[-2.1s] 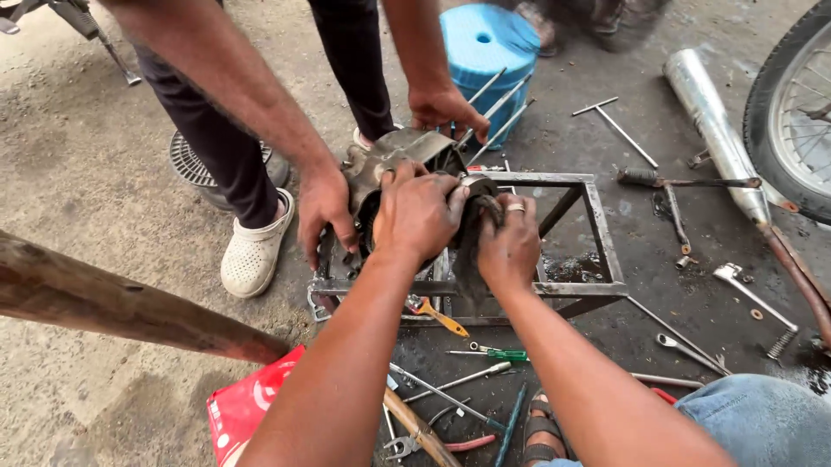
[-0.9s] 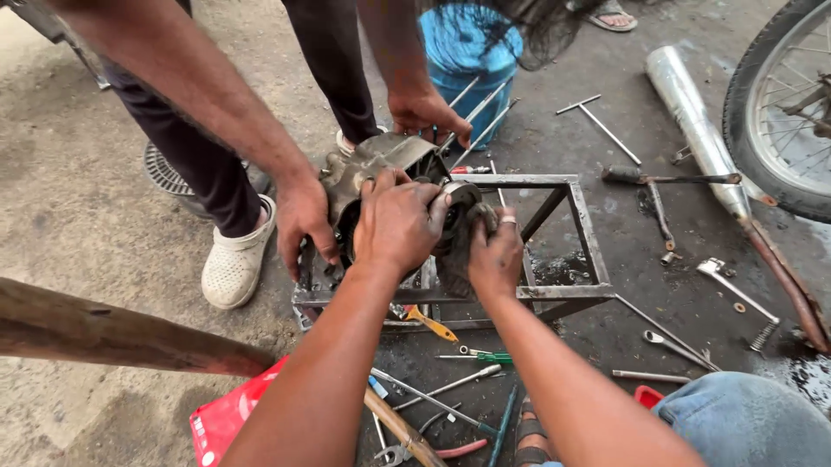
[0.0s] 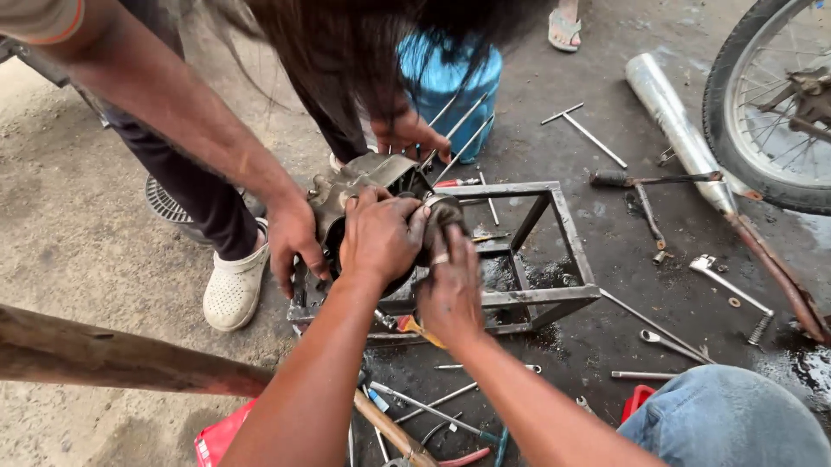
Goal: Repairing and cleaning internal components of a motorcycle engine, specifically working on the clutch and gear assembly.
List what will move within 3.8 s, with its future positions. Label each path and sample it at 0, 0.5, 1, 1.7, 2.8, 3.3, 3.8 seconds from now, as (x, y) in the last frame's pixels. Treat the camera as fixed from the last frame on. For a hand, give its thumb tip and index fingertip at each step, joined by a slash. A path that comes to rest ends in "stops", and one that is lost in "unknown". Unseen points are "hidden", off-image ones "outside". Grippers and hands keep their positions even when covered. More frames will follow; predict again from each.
dark greasy rag: (441, 227) (449, 234) (433, 276) (402, 301) (430, 268) (472, 246) (471, 428)
left hand: (424, 212)/(419, 210) (425, 211)/(419, 212) (425, 209)/(419, 211) (441, 204)/(417, 212) (432, 200)/(416, 206) (431, 208)/(411, 196) outside/(298, 430)
right hand: (429, 280)/(433, 225) (437, 274)/(464, 223) (433, 281)/(438, 246) (420, 273)/(414, 243) (431, 244)/(422, 247) (470, 274)/(462, 256) (434, 414)/(435, 390)

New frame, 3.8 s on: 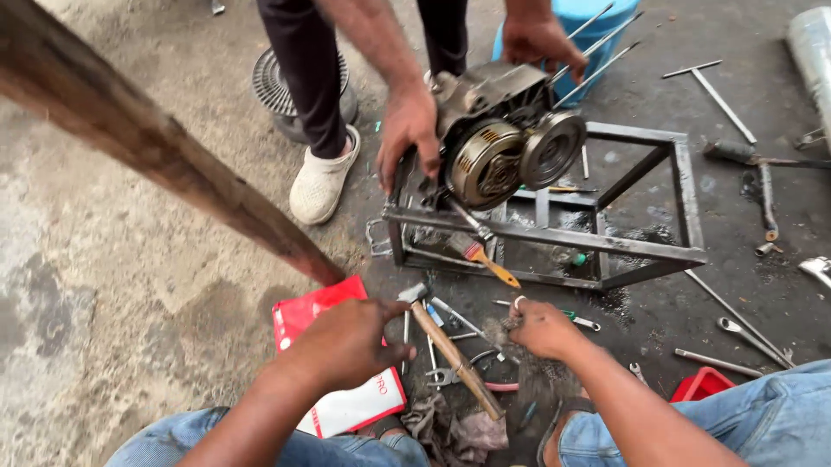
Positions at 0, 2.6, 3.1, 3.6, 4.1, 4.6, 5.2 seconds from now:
dark greasy rag: (526, 363) (535, 320) stops
pinkish-grey cloth: (457, 431) hidden hidden (721, 287) (553, 266) (466, 307) (551, 348)
round metal cover with gasket: hidden outside outside outside (595, 254) (545, 293) (589, 238)
right hand: (509, 336)/(512, 316) outside outside outside (651, 323)/(603, 250) (591, 298)/(560, 302) (630, 262)/(603, 254)

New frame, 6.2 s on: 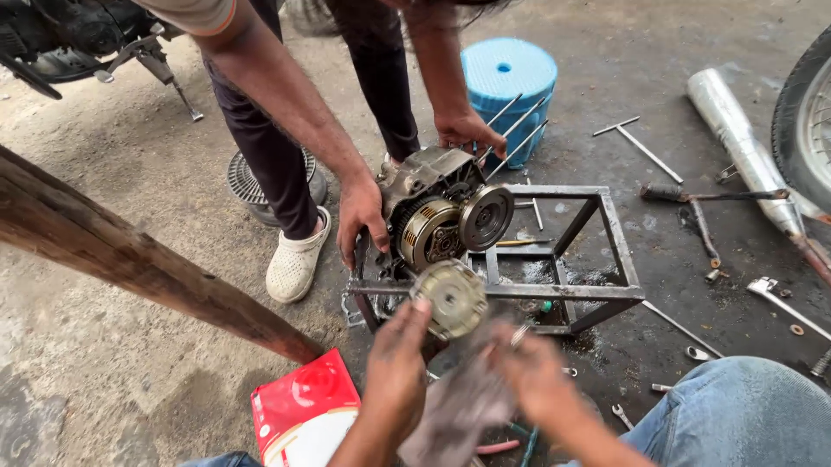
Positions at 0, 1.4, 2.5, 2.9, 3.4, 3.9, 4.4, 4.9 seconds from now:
pinkish-grey cloth: (461, 409) (468, 267) (471, 266) (466, 305) (489, 297) (477, 295) (471, 304) (485, 262)
round metal cover with gasket: (449, 298) (443, 303) (455, 306) (433, 283) (463, 308) (461, 320) (459, 320) (432, 281)
left hand: (415, 304)/(424, 298) (449, 304)/(458, 277) (462, 312)/(466, 280) (429, 296)/(434, 271) (442, 298)/(451, 291) (452, 313)/(459, 299) (451, 307)/(458, 293) (405, 284)/(411, 268)
right hand: (492, 356)/(477, 343) (472, 306)/(474, 293) (460, 271)/(461, 256) (469, 294)/(475, 280) (483, 282)/(474, 261) (475, 293)/(468, 273) (461, 284)/(455, 281) (510, 242)/(494, 241)

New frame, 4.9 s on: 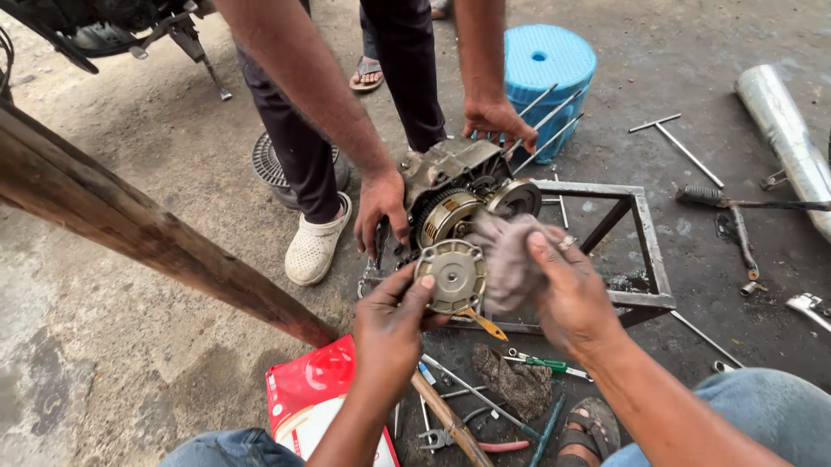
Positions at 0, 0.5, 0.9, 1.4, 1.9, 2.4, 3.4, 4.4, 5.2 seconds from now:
pinkish-grey cloth: (509, 259) (475, 278) (451, 278) (482, 264) (451, 272) (482, 310) (468, 327) (461, 350) (464, 289)
round metal cover with gasket: (452, 276) (431, 269) (417, 274) (440, 292) (441, 299) (390, 271) (386, 268) (427, 292) (397, 282)
left hand: (424, 278)/(431, 261) (422, 295)/(423, 260) (374, 300)/(347, 258) (420, 310)/(434, 316) (425, 314)/(436, 325) (364, 292)/(384, 294) (361, 291)/(381, 290) (414, 312)/(418, 302) unknown
right hand: (536, 241)/(520, 239) (511, 227)/(484, 235) (449, 263)/(442, 240) (485, 234)/(469, 230) (441, 255)/(437, 247) (495, 269)/(488, 276) (483, 281)/(475, 289) (465, 299)/(456, 294) (485, 312)/(482, 282)

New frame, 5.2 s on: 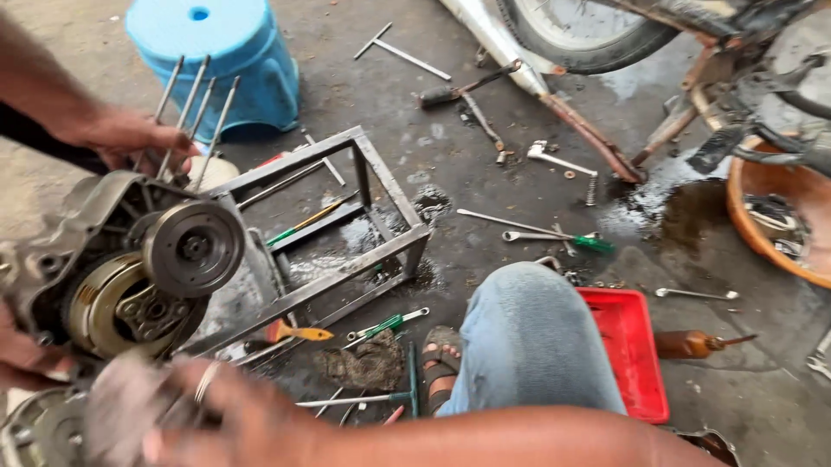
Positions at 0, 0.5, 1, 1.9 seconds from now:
pinkish-grey cloth: (136, 409) outside outside hidden
round metal cover with gasket: (34, 463) outside outside (160, 449)
green-handled screwdriver: (379, 328) (379, 328) (379, 328) (274, 464)
right hand: (173, 425)/(183, 366) outside (386, 343)/(384, 336) outside/(295, 441)

